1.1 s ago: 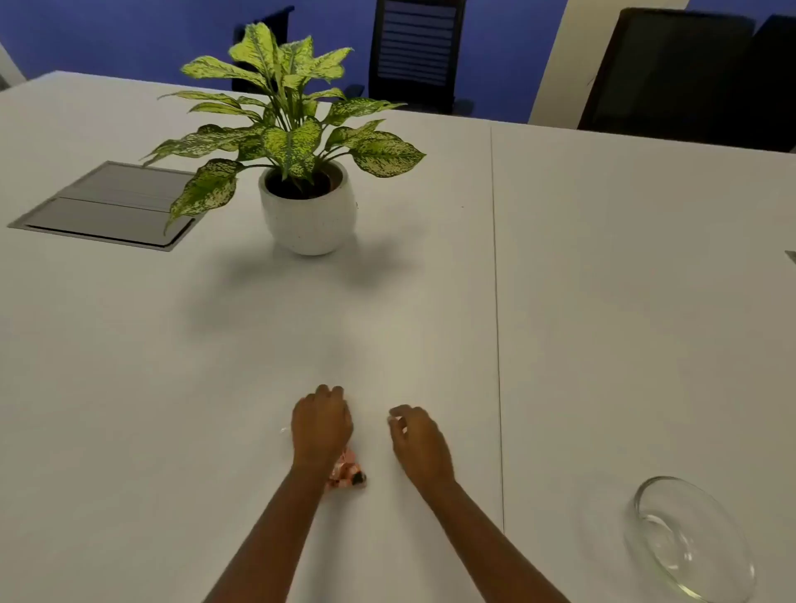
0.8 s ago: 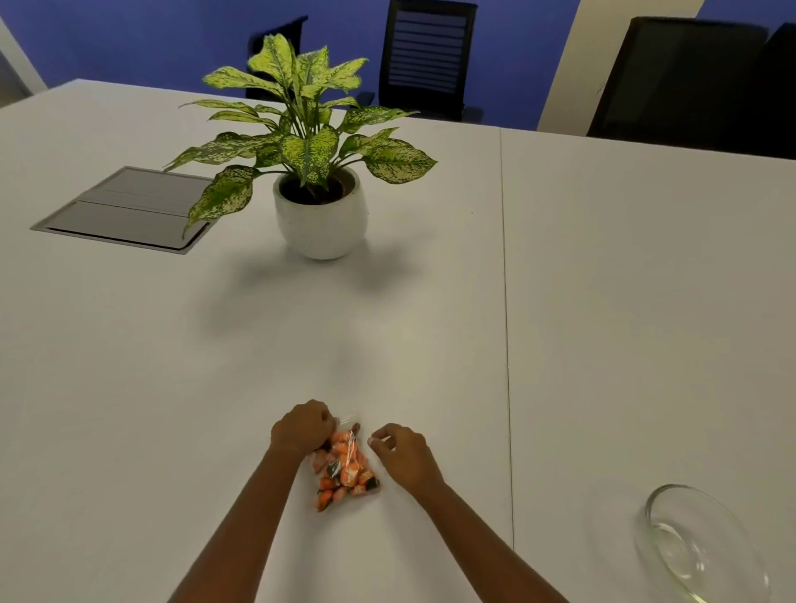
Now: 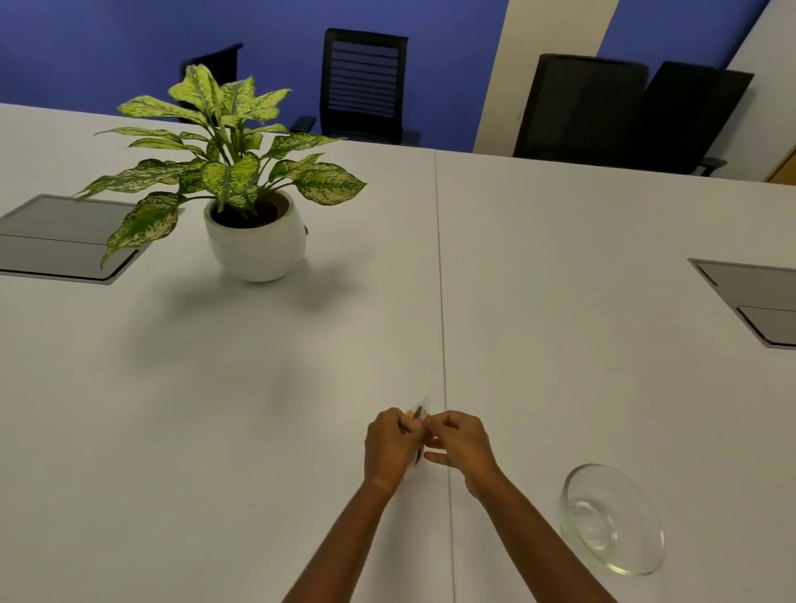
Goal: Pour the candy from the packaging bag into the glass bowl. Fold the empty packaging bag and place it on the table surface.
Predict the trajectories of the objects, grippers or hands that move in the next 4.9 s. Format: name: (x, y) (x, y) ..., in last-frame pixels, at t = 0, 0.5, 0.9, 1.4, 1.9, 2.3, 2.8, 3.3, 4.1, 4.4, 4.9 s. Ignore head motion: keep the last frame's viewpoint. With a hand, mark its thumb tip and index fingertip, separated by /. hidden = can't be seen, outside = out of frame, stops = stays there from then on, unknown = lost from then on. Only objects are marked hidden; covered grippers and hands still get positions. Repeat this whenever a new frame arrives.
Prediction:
clear plastic zip bag: (419, 426) (433, 441) (439, 443) (443, 439) (458, 437) (515, 433) (634, 460) (630, 498) (661, 460) (608, 423) (531, 428)
orange and black wrapped candies: (418, 435) (432, 453) (440, 456) (443, 442) (454, 437) (518, 432) (639, 462) (625, 515) (610, 526) stops
left hand: (427, 421)/(418, 434) (430, 409)/(432, 422) (433, 411)/(433, 424) (436, 409)/(434, 416) (430, 412)/(430, 418) (500, 393)/(508, 397) (590, 432)/(597, 431) (568, 478)/(575, 470) (565, 488)/(558, 454) (564, 442)/(558, 424) (492, 402)/(501, 409)
right hand: (424, 417)/(421, 426) (435, 416)/(434, 422) (438, 412)/(443, 419) (445, 423)/(450, 430) (491, 425)/(492, 424) (516, 416)/(477, 427) (649, 432)/(648, 428) (650, 461)/(632, 455) (696, 432)/(684, 406) (660, 407)/(640, 398) (553, 406)/(546, 412)

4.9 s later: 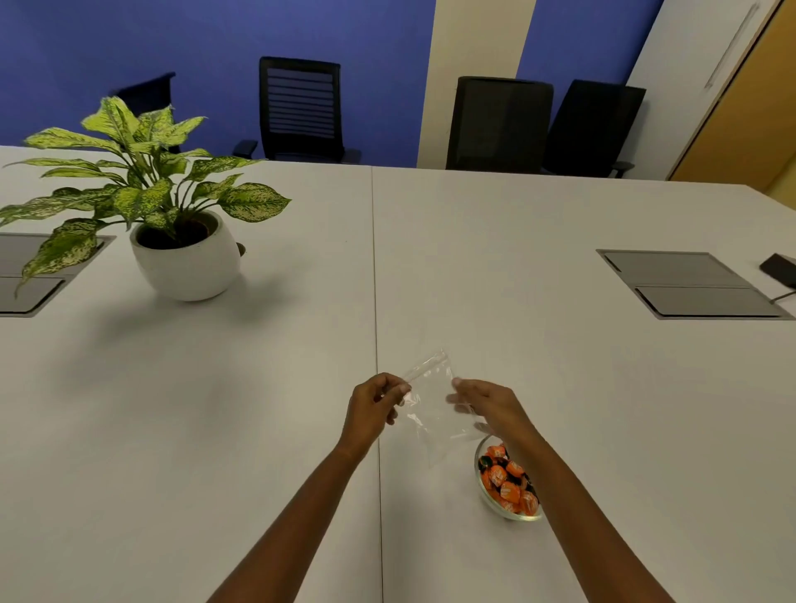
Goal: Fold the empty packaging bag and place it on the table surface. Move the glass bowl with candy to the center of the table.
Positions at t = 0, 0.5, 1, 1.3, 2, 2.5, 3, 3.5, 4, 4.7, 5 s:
clear plastic zip bag: (433, 400) (422, 372) (339, 395) (312, 417) (320, 436) (320, 436) (320, 436) (320, 436) (320, 436) hidden hidden
orange and black wrapped candies: (507, 481) (507, 481) (507, 481) (507, 481) (507, 481) (507, 481) (507, 481) (516, 475) (488, 432) (380, 278) (371, 258)
glass bowl: (510, 480) (510, 480) (510, 480) (510, 480) (510, 480) (510, 480) (510, 480) (516, 477) (488, 435) (381, 282) (372, 263)
left hand: (404, 384)/(410, 388) (404, 394)/(402, 393) (314, 398)/(319, 408) (292, 425)/(263, 417) (314, 432)/(304, 411) (465, 433)/(458, 422) (484, 448)/(478, 436) (464, 442)/(497, 447) (441, 412)/(465, 406) (342, 274)/(361, 274) (340, 256)/(356, 258)
right hand: (452, 380)/(448, 386) (436, 371)/(435, 371) (359, 417)/(365, 408) (324, 437)/(344, 414) (338, 447)/(345, 414) (502, 424)/(494, 419) (538, 455)/(531, 452) (564, 477)/(536, 465) (530, 427)/(506, 411) (413, 275)/(397, 271) (400, 256)/(386, 254)

